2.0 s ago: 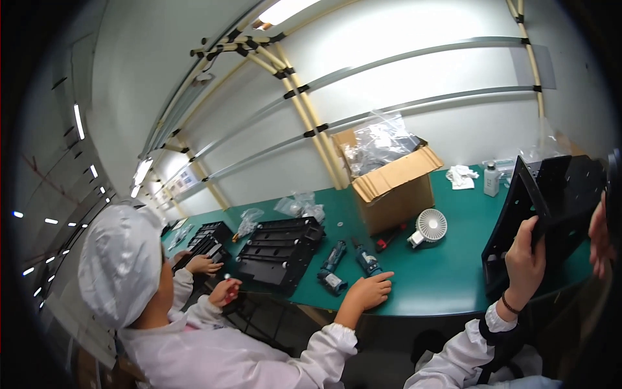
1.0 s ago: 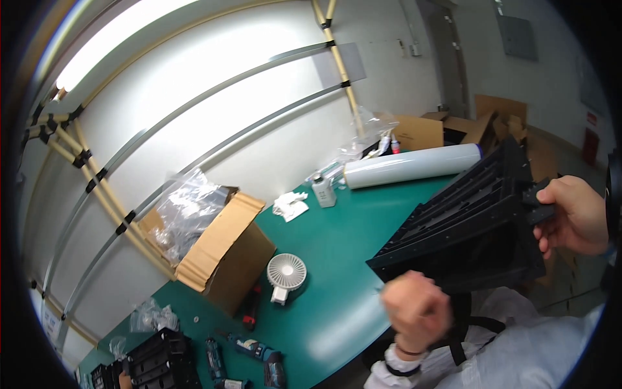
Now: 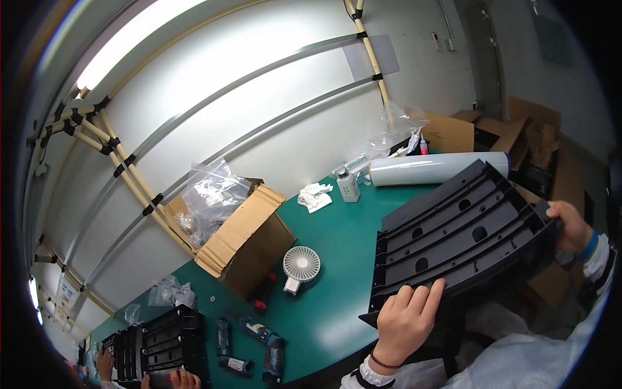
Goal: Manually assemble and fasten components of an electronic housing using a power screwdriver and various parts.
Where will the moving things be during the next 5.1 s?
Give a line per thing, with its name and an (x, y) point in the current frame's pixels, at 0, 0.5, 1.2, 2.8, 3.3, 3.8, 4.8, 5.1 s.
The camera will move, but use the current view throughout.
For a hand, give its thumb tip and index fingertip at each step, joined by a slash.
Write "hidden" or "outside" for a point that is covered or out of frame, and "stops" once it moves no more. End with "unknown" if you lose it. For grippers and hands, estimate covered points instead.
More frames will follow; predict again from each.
black ribbed housing: (457, 240) (415, 236) (397, 238) (404, 243) (387, 249) stops
left hand: (427, 299)/(439, 280) (428, 291)/(435, 268) (428, 292)/(436, 271) (381, 327)/(376, 322) (383, 324)/(377, 321) (337, 355)/(334, 351) (207, 288)/(197, 286) (188, 277)/(170, 282)
right hand: (547, 212)/(540, 218) (486, 218)/(475, 222) (472, 213)/(461, 219) (476, 213)/(469, 215) unknown

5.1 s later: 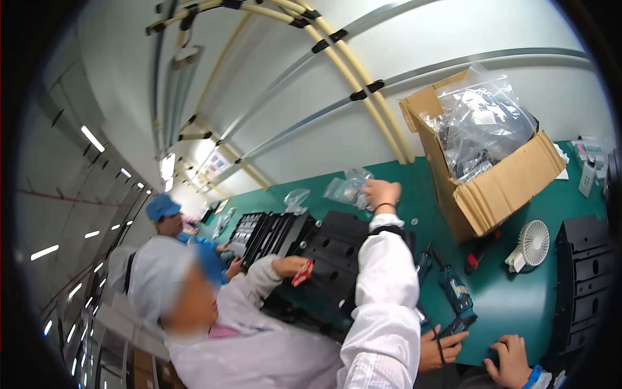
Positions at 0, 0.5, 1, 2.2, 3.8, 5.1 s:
small clear bags of black fasteners: (378, 203) (378, 203) (381, 207) (476, 295) (482, 284) (482, 284)
clear bag of white rollers: (350, 189) (350, 189) (350, 189) (350, 189) (350, 152) (511, 324)
left hand: (393, 187)/(367, 183) (378, 197)/(356, 192) (378, 216)/(376, 208) (469, 288)/(478, 278) (288, 104)/(293, 107) (492, 253)/(478, 239)
right hand: (493, 355)/(499, 339) (494, 358)/(498, 352) stops

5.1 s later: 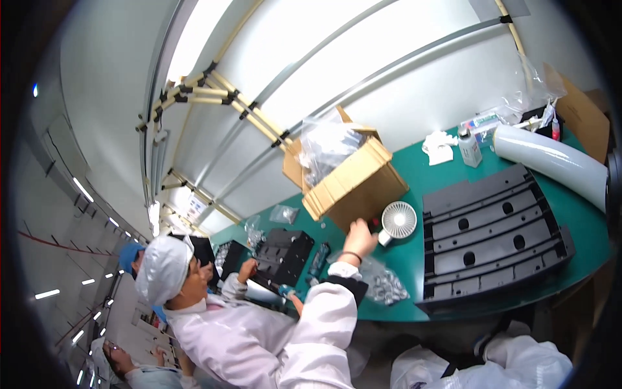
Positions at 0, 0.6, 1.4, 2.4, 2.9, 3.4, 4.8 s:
clear bag of white rollers: (383, 284) (383, 284) (383, 284) (381, 295) stops
left hand: (378, 234)/(364, 226) (390, 248)/(384, 238) (348, 259)/(341, 248) (377, 337)/(374, 339) (373, 318)/(376, 310) (374, 295)/(376, 293) (374, 268)/(375, 270)
right hand: (453, 330)/(453, 327) (461, 314)/(461, 310) (491, 345)/(490, 338) (384, 328)/(379, 317) (385, 314)/(386, 307) (384, 341)/(370, 332) (488, 289)/(481, 286)

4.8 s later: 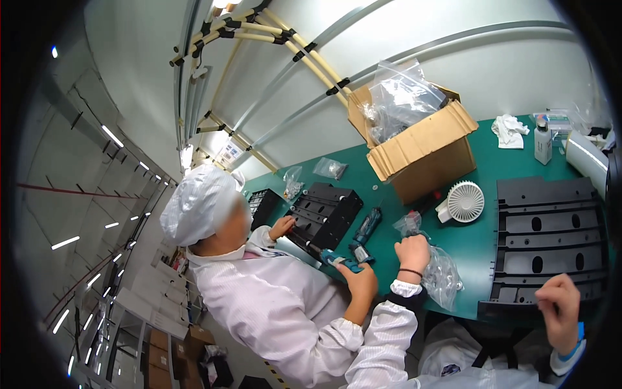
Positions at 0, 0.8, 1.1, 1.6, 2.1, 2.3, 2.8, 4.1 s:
small white roller: hidden (544, 271) (536, 273) (529, 273) (508, 284) (503, 288) (507, 289) (487, 296)
small black screw: hidden hidden (422, 244) (421, 242) (419, 239) (435, 253) (478, 290) (486, 298)
left hand: (415, 245)/(415, 247) (419, 248)/(417, 246) (419, 244)/(417, 244) (419, 244)/(414, 244) (421, 242)/(417, 241) (435, 262)/(432, 259) (475, 292)/(473, 288) (481, 297)/(484, 293)
right hand: (540, 298)/(539, 294) (543, 281)/(544, 265) (535, 285)/(538, 268) (528, 282)/(530, 267) (510, 293)/(508, 282) (504, 298)/(504, 286) (517, 298)/(513, 288) (498, 301)/(496, 293)

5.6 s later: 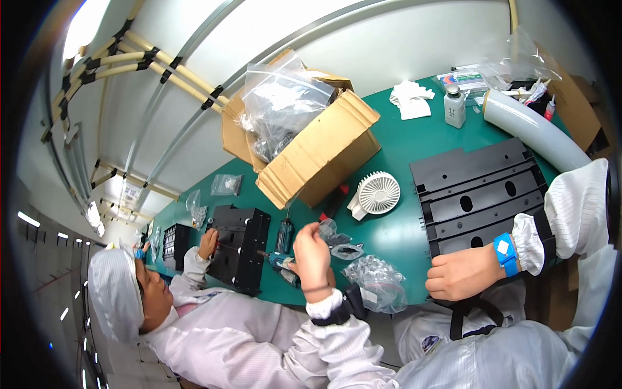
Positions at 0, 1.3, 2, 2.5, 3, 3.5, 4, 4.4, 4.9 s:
small black nut: hidden hidden (363, 220) (429, 278) (440, 280) (439, 280) (437, 280) (421, 288) (417, 276)
left hand: (316, 232)/(315, 225) (325, 231)/(320, 227) (361, 233)/(358, 226) (423, 284)/(423, 274) (435, 285)/(437, 276) (435, 285)/(438, 276) (431, 282)/(434, 276) (432, 279)/(435, 271) (416, 279)/(422, 259)

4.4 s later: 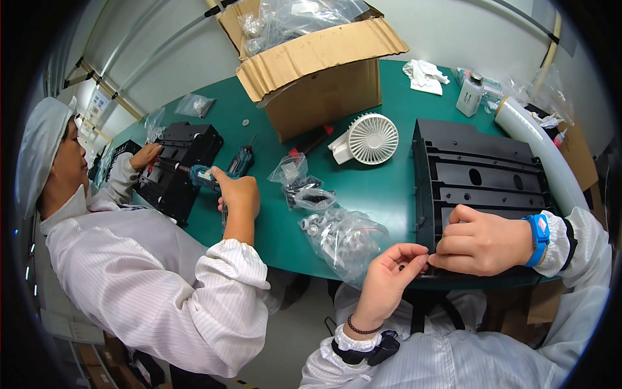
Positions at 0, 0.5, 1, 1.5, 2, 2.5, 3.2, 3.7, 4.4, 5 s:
small black nut: (401, 266) (398, 251) (407, 255) (417, 259) (424, 259) (425, 260) (424, 261) (425, 261) hidden hidden
left hand: (420, 257)/(424, 249) (397, 254)/(407, 232) (400, 257)/(409, 242) (410, 265)/(413, 251) (415, 264)/(424, 252) (414, 264)/(422, 254) (416, 265)/(420, 257) (417, 263)/(419, 256) (396, 272)/(401, 253) (380, 251)/(380, 252)
right hand: (446, 268)/(440, 260) (447, 270)/(439, 261) (445, 269)/(442, 260) (447, 270)/(436, 261) (445, 270)/(438, 261) (446, 270)/(438, 260) (446, 270)/(438, 260) (446, 271)/(443, 260) (437, 266)/(433, 259) (418, 261)/(420, 256)

